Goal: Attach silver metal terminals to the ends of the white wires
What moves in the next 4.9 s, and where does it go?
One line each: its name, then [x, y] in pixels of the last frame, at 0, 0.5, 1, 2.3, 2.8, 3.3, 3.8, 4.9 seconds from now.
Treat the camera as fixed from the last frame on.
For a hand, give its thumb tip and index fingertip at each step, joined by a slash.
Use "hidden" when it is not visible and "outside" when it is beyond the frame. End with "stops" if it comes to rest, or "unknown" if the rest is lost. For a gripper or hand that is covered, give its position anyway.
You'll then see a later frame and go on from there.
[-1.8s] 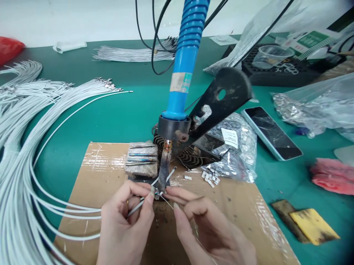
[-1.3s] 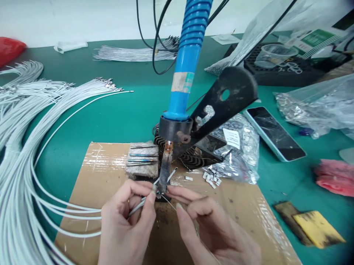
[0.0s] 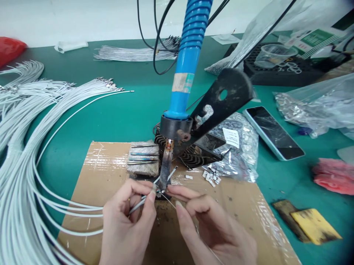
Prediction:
thin solder wire: [194, 228] [196, 230] [196, 229] [196, 229] [197, 231] [197, 232] [199, 234] [200, 238]
right hand: [178, 202]/[183, 225] [176, 199]/[184, 224] [176, 201]/[183, 223] [176, 203]/[183, 224] [175, 202]/[183, 224] [174, 202]/[181, 223] [174, 203]/[179, 221] [172, 204]/[175, 218]

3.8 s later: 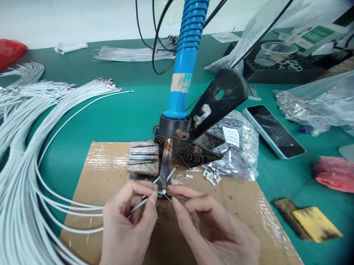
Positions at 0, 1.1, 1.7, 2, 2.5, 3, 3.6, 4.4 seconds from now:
white wire: [78, 231] [78, 231] [78, 230] [78, 231] [79, 233] [77, 245] [77, 255] [77, 255]
thin solder wire: [199, 233] [200, 236] [200, 235] [202, 238] [202, 240] [207, 246] outside [223, 256]
silver metal terminal: [164, 191] [163, 192] [164, 192] [163, 192] [163, 193] [170, 210] [170, 229] [174, 236]
left hand: [158, 196]/[155, 200] [156, 196]/[156, 202] [156, 195]/[157, 203] [153, 195]/[156, 203] [157, 197]/[156, 203] [161, 214]/[158, 220] [161, 233]/[158, 240] [161, 238]/[162, 249]
right hand: [174, 201]/[179, 219] [172, 203]/[175, 216] [173, 201]/[176, 214] [172, 202]/[175, 213] [170, 204]/[173, 218] [201, 203]/[187, 222] [176, 219]/[183, 246] [213, 224]/[185, 224]

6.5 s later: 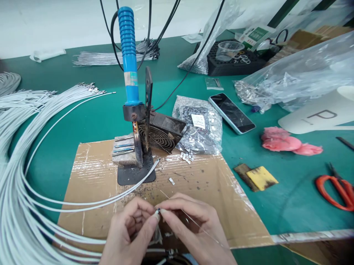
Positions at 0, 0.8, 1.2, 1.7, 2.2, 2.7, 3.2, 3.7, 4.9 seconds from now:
white wire: [73, 235] [81, 214] [73, 229] [78, 230] [79, 231] [77, 236] [77, 237] [78, 229] [74, 231]
thin solder wire: [194, 222] [209, 212] [190, 216] [191, 219] [195, 220] [198, 222] [201, 221] [192, 228] [200, 210]
left hand: [162, 212]/[156, 222] [169, 223]/[170, 241] [153, 201]/[152, 216] [158, 204]/[154, 217] [159, 210]/[156, 221] [158, 213]/[156, 232] [152, 216]/[159, 225] [160, 204]/[154, 217] [157, 195]/[147, 205]
right hand: [160, 208]/[153, 211] [179, 191]/[172, 195] [160, 201]/[153, 202] [158, 203]/[152, 206] [159, 207]/[155, 213] [162, 214]/[159, 223] [164, 213]/[162, 227] [162, 210]/[156, 218] [171, 178]/[171, 183]

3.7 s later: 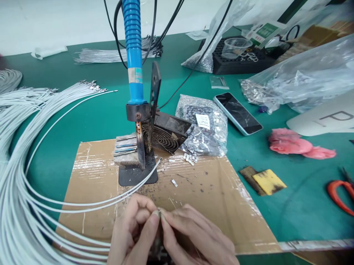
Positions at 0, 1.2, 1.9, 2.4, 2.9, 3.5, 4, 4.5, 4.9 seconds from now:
white wire: [77, 236] [73, 239] [72, 239] [73, 238] [76, 237] [76, 238] [73, 235] [70, 232] [69, 229]
thin solder wire: [196, 234] [203, 214] [198, 212] [197, 213] [194, 222] [194, 225] [182, 216] [176, 205] [171, 197]
silver metal terminal: [174, 183] [171, 182] [165, 200] [162, 203] [157, 206] [157, 205] [154, 189] [148, 180] [146, 174]
left hand: [164, 209]/[156, 221] [160, 198]/[148, 208] [162, 201]/[150, 210] [160, 205]/[150, 212] [161, 209]/[151, 210] [158, 210]/[150, 211] [152, 195]/[144, 198] [141, 181]/[139, 190] [141, 178]/[137, 185]
right hand: [165, 214]/[159, 223] [174, 180]/[174, 184] [161, 194]/[161, 200] [160, 196]/[160, 201] [159, 202]/[152, 199] [160, 203]/[152, 199] [181, 188]/[172, 168] unknown

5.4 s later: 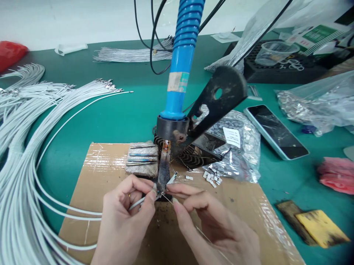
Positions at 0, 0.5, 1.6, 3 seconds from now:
white wire: [71, 246] [70, 246] [68, 252] [69, 257]
thin solder wire: [198, 230] [199, 231] [198, 235] [213, 236]
silver metal terminal: [163, 193] [162, 192] [161, 205] [167, 211]
left hand: [154, 190]/[152, 198] [153, 189]/[151, 198] [156, 197]/[151, 207] [168, 216]/[155, 218]
right hand: [175, 202]/[179, 218] [174, 202]/[178, 219] [174, 212]/[165, 212] [170, 208]/[168, 215]

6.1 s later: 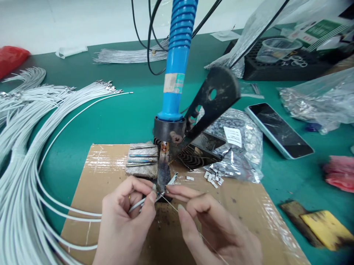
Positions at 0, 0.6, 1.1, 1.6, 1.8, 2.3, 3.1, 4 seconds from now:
right hand: [179, 205]/[185, 227] [178, 206]/[185, 227] [178, 206]/[183, 225] [177, 204]/[182, 226] [176, 206]/[181, 226] [176, 205]/[179, 225] [176, 203]/[178, 223] [174, 205]/[177, 221]

